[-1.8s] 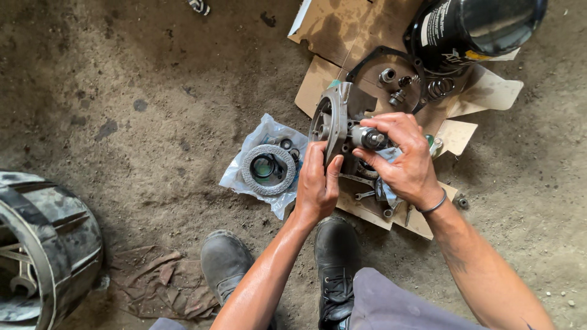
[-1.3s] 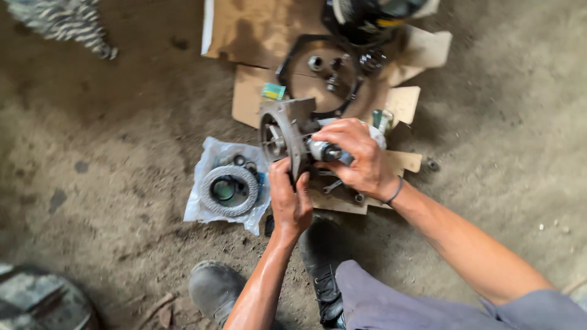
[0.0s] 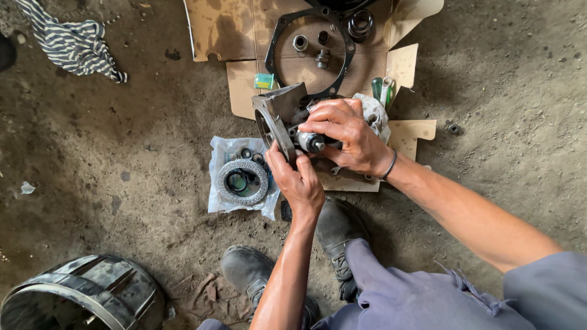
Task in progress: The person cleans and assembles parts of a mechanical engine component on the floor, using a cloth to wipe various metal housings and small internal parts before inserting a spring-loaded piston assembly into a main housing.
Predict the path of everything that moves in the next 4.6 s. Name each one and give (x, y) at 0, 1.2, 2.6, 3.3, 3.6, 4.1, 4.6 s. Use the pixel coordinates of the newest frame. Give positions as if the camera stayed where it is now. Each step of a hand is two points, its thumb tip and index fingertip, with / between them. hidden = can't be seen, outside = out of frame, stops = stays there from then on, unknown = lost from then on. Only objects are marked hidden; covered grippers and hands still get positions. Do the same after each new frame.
grey metal valve housing: (290, 126) (278, 109) (262, 107) (274, 112) (276, 113) (275, 118) (277, 118)
white cloth rag: (373, 115) (363, 124) (361, 81) stops
left hand: (299, 155)/(284, 136) (275, 133)/(266, 121) (262, 141)/(263, 144) (288, 141)/(270, 123) (292, 140)/(271, 122) (295, 143)/(273, 123) (298, 144)/(275, 123)
right hand: (314, 153)/(303, 128) (371, 142)/(361, 133) (334, 138)/(333, 133) (322, 131)/(316, 123) (324, 135)/(318, 125) (318, 135)/(320, 120) (319, 137)/(320, 118)

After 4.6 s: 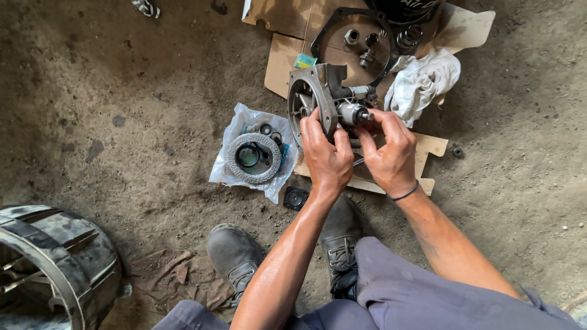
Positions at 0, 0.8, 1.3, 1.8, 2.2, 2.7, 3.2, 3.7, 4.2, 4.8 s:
right hand: (359, 129)/(369, 110) (359, 130)/(368, 123) (361, 131)/(367, 128) (357, 134)/(367, 128) (357, 131)/(366, 126) (356, 131)/(366, 126) (354, 133)/(366, 129) (355, 133)/(367, 129) (355, 132)/(366, 130) (356, 132)/(364, 125)

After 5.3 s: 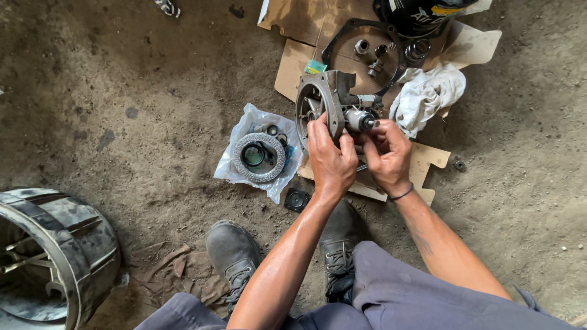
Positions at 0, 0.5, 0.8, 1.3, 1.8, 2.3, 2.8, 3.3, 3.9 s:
right hand: (361, 135)/(368, 129) (358, 135)/(367, 128) (360, 136)/(367, 132) (361, 136)/(368, 132) (360, 135)/(369, 134) (376, 137)/(379, 134) (373, 135)/(371, 130) (360, 140)/(362, 134) (402, 129)/(400, 121)

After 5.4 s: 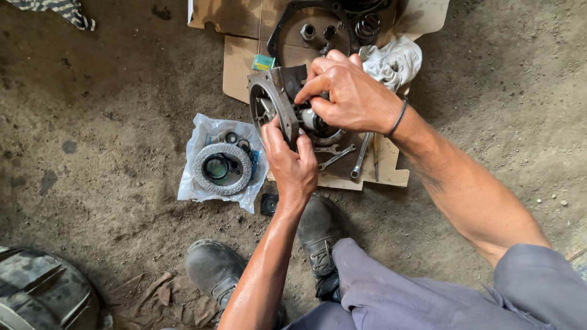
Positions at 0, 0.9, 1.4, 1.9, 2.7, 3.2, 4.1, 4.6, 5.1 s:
grey metal valve housing: (286, 105) (283, 108) (278, 107) (280, 107) (277, 106) (267, 107) (276, 113) (277, 112) (277, 117)
left hand: (300, 137)/(282, 114) (299, 137)/(281, 114) (300, 135)/(281, 112) (303, 135)/(283, 111) (306, 134)/(286, 113) (291, 128)/(272, 110) (303, 139)/(285, 115) (305, 136)/(283, 111) (308, 137)/(288, 113)
right hand: (320, 105)/(304, 106) (308, 109)/(302, 101) (302, 111)/(303, 105) (303, 109)/(307, 106) (302, 108)/(307, 109) (296, 100)/(300, 96) (300, 109)/(306, 102) (303, 113)/(305, 104) (308, 116)/(309, 108)

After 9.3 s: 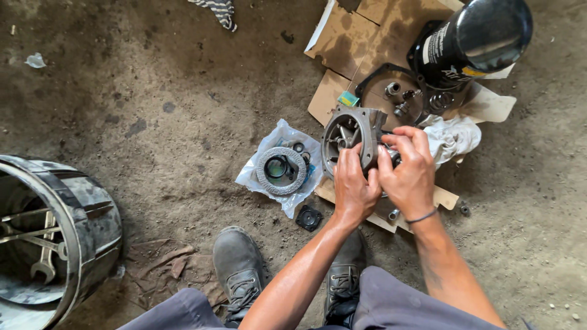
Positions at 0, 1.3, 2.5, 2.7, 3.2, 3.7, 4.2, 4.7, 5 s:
grey metal valve housing: (355, 141) (356, 143) (355, 137) (356, 140) (356, 141) (375, 140) (355, 116) (349, 116) (348, 125)
left hand: (371, 167)/(361, 142) (372, 168)/(362, 143) (373, 168)/(363, 143) (373, 169)/(364, 143) (372, 169)/(362, 144) (376, 167)/(368, 143) (344, 128)/(343, 125) (333, 127)/(334, 125) (334, 138)/(333, 130)
right hand: (381, 148)/(385, 141) (384, 147)/(387, 143) (385, 149)/(387, 143) (384, 150)/(386, 143) (383, 147)/(385, 144) (426, 161)/(424, 156) (413, 166)/(415, 161) (394, 151)/(400, 146) (406, 150)/(411, 142)

